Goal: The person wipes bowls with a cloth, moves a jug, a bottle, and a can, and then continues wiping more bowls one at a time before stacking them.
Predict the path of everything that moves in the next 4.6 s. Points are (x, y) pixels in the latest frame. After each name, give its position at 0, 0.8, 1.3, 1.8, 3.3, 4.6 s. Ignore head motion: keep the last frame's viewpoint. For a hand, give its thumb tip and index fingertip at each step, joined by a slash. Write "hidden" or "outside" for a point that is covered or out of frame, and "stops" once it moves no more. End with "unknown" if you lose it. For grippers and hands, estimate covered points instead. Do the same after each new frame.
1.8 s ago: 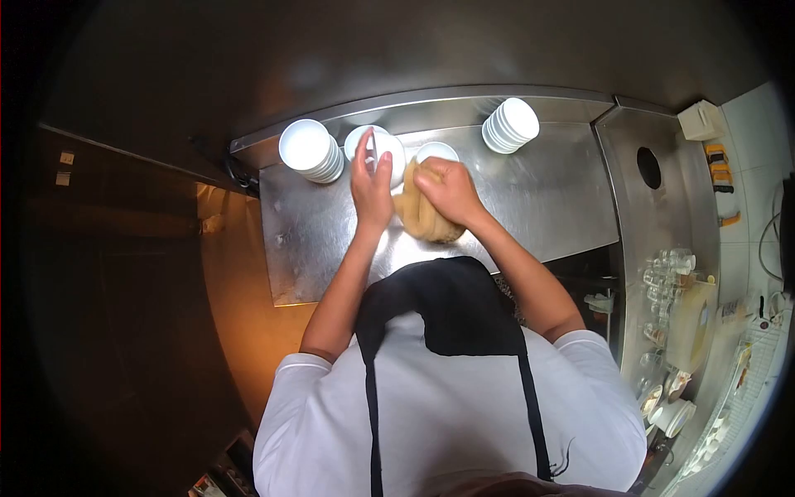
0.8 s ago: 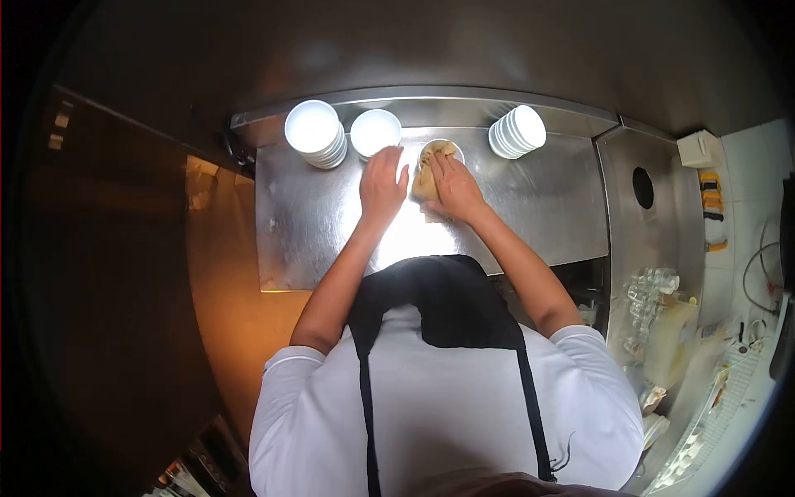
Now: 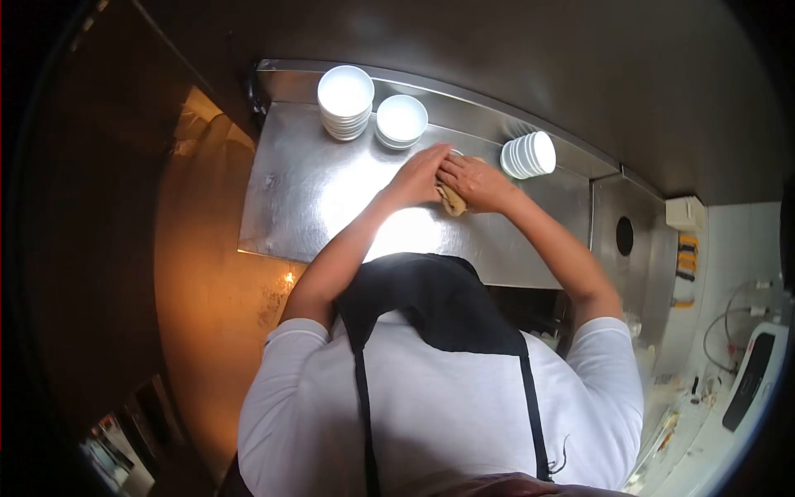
tan cloth: (451, 196) (512, 193) (497, 208) (489, 218) (501, 216) (454, 225)
small white bowl: (452, 168) (464, 192) (462, 185) (465, 184) (439, 147) (403, 115)
small white bowl: hidden hidden hidden hidden (486, 180) (454, 193)
left hand: (446, 191)/(451, 145) (465, 215)/(478, 166) (464, 209)/(465, 174) (477, 211)/(471, 168) (461, 166)/(458, 116) (431, 208)/(431, 188)
right hand: (458, 191)/(439, 171) (510, 203)/(504, 176) (492, 219)/(494, 192) (484, 226)/(488, 198) (510, 181)/(473, 179) (456, 225)/(447, 200)

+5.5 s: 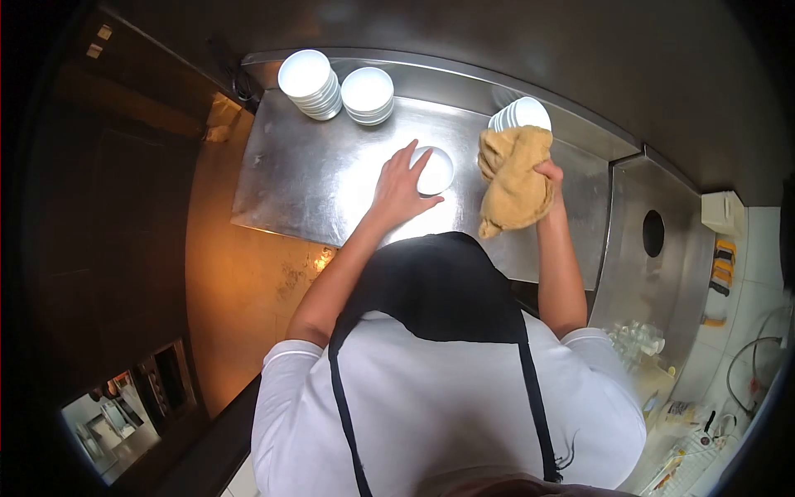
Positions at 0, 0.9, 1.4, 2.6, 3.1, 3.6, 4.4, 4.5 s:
tan cloth: (514, 178) (480, 212) (481, 170) (429, 154) (420, 176) (463, 129) (437, 189) (451, 178)
small white bowl: (431, 170) (437, 156) (440, 159) (367, 89) stops
left hand: (437, 197)/(430, 150) (453, 172)/(441, 131) (458, 173)/(447, 130) (391, 99)/(383, 75) (400, 157)/(407, 152) (403, 148)/(395, 141) (436, 185)/(438, 142) (442, 189)/(439, 139)
right hand: (533, 169)/(510, 136) (485, 205)/(489, 184) (492, 162)/(485, 125) (430, 191)/(439, 145) (418, 193)/(423, 171) (450, 152)/(459, 117) (441, 198)/(433, 178) (451, 186)/(439, 166)

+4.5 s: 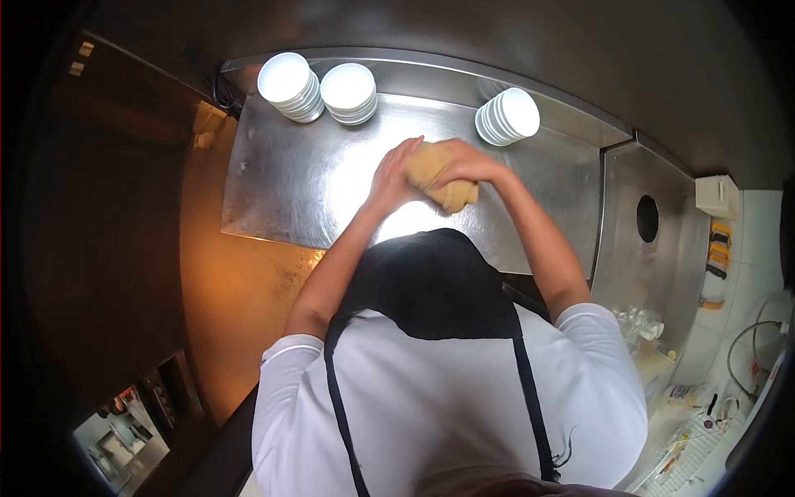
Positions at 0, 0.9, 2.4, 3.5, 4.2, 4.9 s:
tan cloth: (439, 175) (475, 156) (513, 198) (559, 167) (454, 199) (510, 182)
small white bowl: (424, 165) (446, 168) (347, 83) stops
small white bowl: (520, 112) (520, 112) (519, 113) (513, 103) (456, 158) (427, 181)
left hand: (430, 186)/(424, 136) (460, 189)/(447, 138) (510, 104)/(497, 93) (497, 86)/(495, 76) (451, 143)/(457, 126) (406, 162)/(417, 152)
right hand: (439, 184)/(426, 164) (478, 141)/(468, 122) (529, 189)/(522, 181) (584, 169)/(573, 155) (451, 186)/(452, 162) (529, 193)/(515, 157)

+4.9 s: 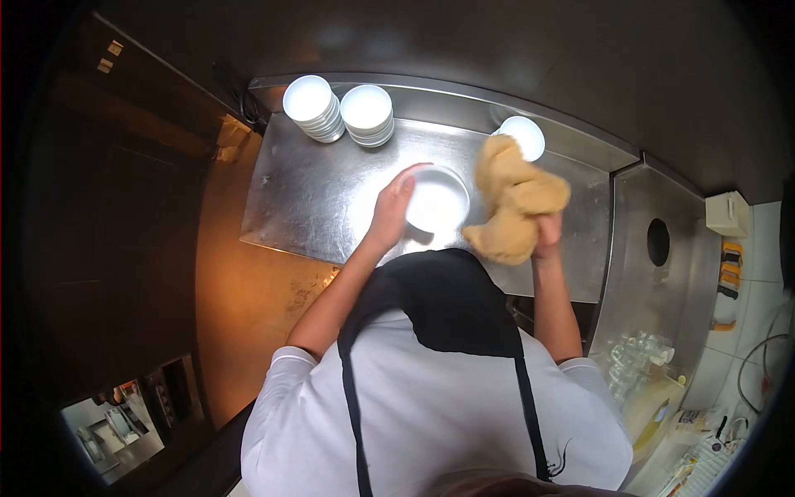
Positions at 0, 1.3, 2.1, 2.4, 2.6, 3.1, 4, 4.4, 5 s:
tan cloth: (513, 201) (455, 233) (497, 138) (475, 149) (451, 157) (522, 101) (555, 155) (520, 185) (494, 163)
small white bowl: (436, 200) (362, 94) (365, 102) stops
small white bowl: (522, 138) (522, 138) (523, 135) (503, 141) (480, 148) (461, 157) (464, 157) (466, 151) (469, 166)
stack of white bowls: (513, 147) (513, 147) (519, 145) (500, 149) (477, 156) (453, 168) (472, 164) stops
left hand: (416, 181)/(428, 172) (342, 99)/(328, 96) (368, 171)/(364, 170) (394, 190)/(391, 184) (422, 191)/(412, 171) (455, 196)/(431, 133) (467, 179)/(473, 128) (475, 171)/(471, 129) (483, 165)/(479, 132)
right hand: (531, 211)/(519, 177) (467, 211)/(451, 209) (492, 162)/(509, 131) (476, 165)/(488, 141) (449, 174)/(459, 150) (509, 112)/(539, 84) (569, 162)/(562, 139) (522, 191)/(528, 173) (477, 195)/(494, 150)

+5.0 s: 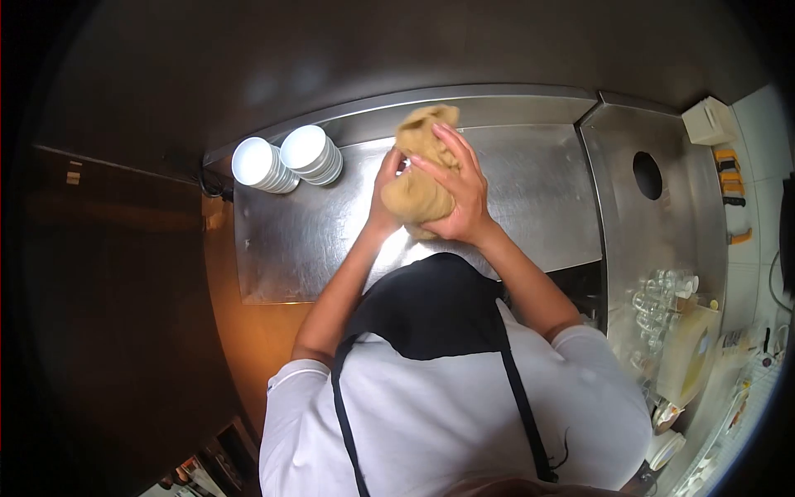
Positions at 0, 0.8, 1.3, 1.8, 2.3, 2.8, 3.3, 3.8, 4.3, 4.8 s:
tan cloth: (421, 171) (413, 181) (346, 216) (428, 192) (392, 164) (397, 162) (398, 120) (398, 174) (494, 150) (486, 190)
small white bowl: (410, 178) (400, 226) (344, 219) (311, 215) (302, 207) stops
small white bowl: hidden hidden hidden hidden hidden hidden (401, 180) (397, 185) (409, 179) (405, 162)
stack of white bowls: (405, 178) (405, 178) (405, 178) (405, 178) (405, 178) (399, 189) (394, 198) (396, 198) (409, 187) (409, 187)
left hand: (421, 173)/(410, 140) (416, 251)/(380, 187) (368, 224)/(343, 178) (326, 219)/(292, 196) (325, 214)/(303, 203) (416, 195)/(376, 166) (419, 209)/(370, 166) (425, 201)/(367, 159) (414, 201)/(409, 158) (418, 177)/(392, 136)
right hand: (417, 208)/(414, 160) (410, 205)/(383, 168) (354, 204)/(343, 169) (435, 178)/(427, 162) (397, 210)/(387, 168) (390, 194)/(402, 177) (419, 108)/(409, 99) (389, 167)/(388, 174) (521, 140)/(498, 128) (489, 208)/(483, 185)

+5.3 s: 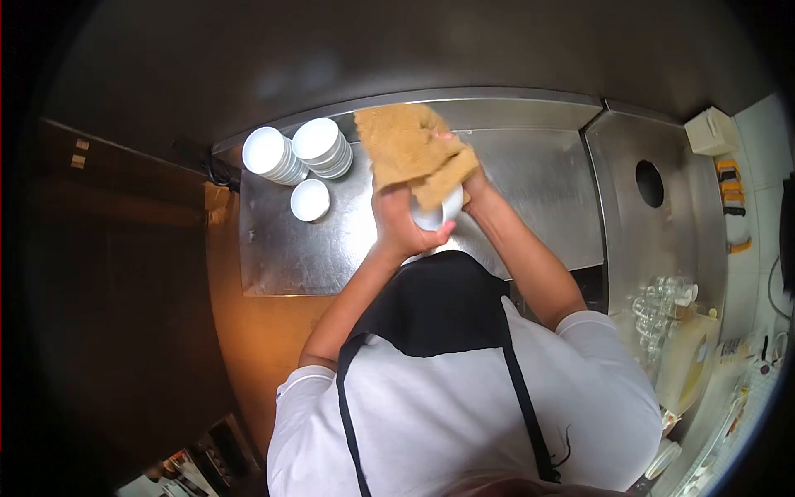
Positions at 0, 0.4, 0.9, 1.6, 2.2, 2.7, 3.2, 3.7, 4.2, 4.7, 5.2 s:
tan cloth: (412, 149) (437, 190) (393, 227) (408, 175) (388, 194) (377, 170) (387, 192) (445, 120) (496, 177) (487, 184) (397, 162)
small white bowl: (436, 204) (391, 201) (313, 197) (308, 195) stops
left hand: (459, 224)/(424, 157) (410, 224)/(373, 168) (332, 206)/(291, 174) (323, 201)/(292, 179) (364, 230)/(351, 216) (375, 226)/(361, 210) (418, 204)/(399, 172) (420, 205)/(382, 157) (419, 197)/(421, 155) (420, 180)/(411, 134) (415, 197)/(398, 161)
right hand: (441, 131)/(411, 131) (430, 191)/(417, 178) (395, 206)/(380, 197) (408, 203)/(399, 151) (397, 204)/(399, 182) (407, 180)/(395, 161) (400, 211)/(411, 179) (476, 102)/(454, 97) (521, 170)/(499, 161) (503, 179)/(488, 171) (420, 165)/(410, 143)

